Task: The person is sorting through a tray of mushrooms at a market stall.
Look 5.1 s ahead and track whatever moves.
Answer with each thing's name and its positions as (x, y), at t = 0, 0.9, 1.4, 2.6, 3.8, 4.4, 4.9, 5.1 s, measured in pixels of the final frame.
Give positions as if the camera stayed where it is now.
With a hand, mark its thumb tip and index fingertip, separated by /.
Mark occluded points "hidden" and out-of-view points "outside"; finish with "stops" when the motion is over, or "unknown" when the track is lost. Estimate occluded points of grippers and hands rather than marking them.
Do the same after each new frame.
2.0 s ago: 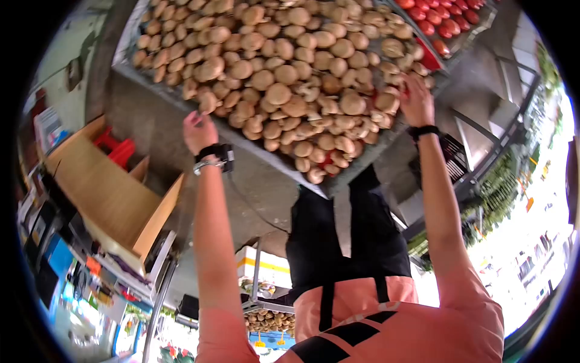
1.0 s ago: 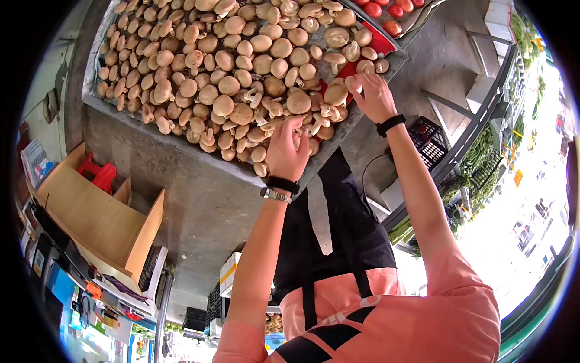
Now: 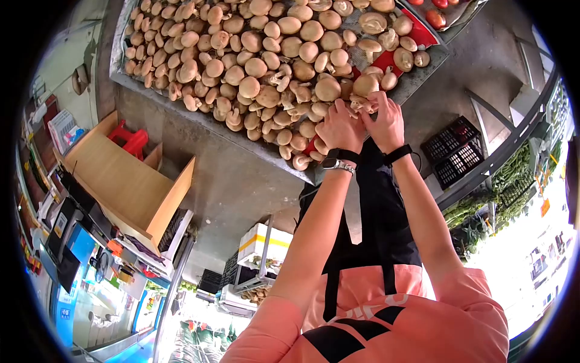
round tan mushroom: (337, 116) (306, 158) (306, 154) (322, 136) stops
medium brown mushroom: (364, 105) (353, 110) stops
left hand: (360, 114)/(342, 108) (309, 164)/(296, 156) (311, 158)/(298, 154) (328, 134)/(320, 124) (324, 136)/(316, 127) (322, 138)/(315, 129) stops
right hand: (362, 110)/(371, 98) (361, 115)/(365, 104) (356, 125)/(354, 109) (413, 64)/(409, 58) (421, 61)/(422, 46) (420, 67)/(423, 50) (424, 60)/(427, 41) (423, 60)/(427, 37)

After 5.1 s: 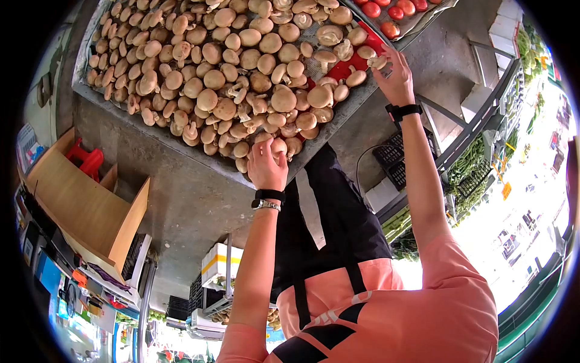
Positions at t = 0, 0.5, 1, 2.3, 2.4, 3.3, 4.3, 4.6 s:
flat tan mushroom: (366, 52) (366, 52) (362, 53) (353, 55) (350, 63) hidden hidden hidden
right hand: (377, 68)/(382, 47) (367, 66)/(375, 48) (361, 51)/(362, 43) (358, 54)/(352, 45) (356, 59)/(347, 51) (383, 108)/(381, 81) (379, 108)/(379, 84) (416, 53)/(416, 30)

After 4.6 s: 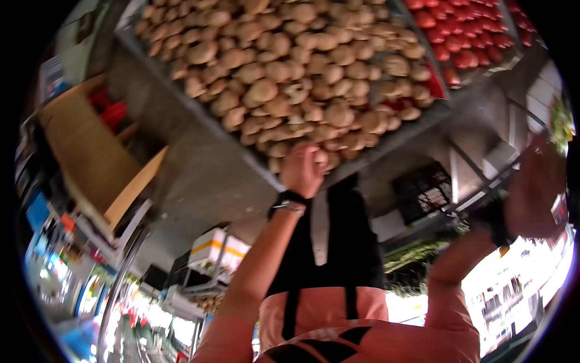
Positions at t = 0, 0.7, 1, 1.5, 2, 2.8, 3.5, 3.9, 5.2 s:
large tan mushroom: hidden (422, 73) hidden hidden hidden (418, 55) stops
right hand: (490, 127)/(494, 106) (378, 98)/(382, 84) (393, 79)/(401, 64) (388, 68)/(394, 47) (405, 70)/(408, 51) (420, 63)/(427, 51) (420, 56)/(422, 40) (415, 55)/(411, 34) (401, 103)/(400, 84)

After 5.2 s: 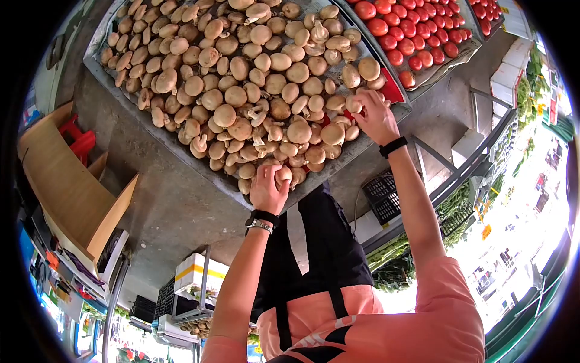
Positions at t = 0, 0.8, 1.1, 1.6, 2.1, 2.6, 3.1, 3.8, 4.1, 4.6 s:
light brown mushroom: hidden hidden hidden (335, 67) (334, 66) (337, 82) (348, 76) (347, 76) (346, 76) hidden
right hand: (358, 113)/(356, 95) (338, 69)/(331, 54) (336, 62)/(331, 52) (339, 70)/(333, 57) (335, 72)/(331, 59) (343, 86)/(334, 71) (358, 104)/(348, 88) (355, 90)/(347, 70) (350, 64)/(346, 45) (342, 58)/(339, 40)

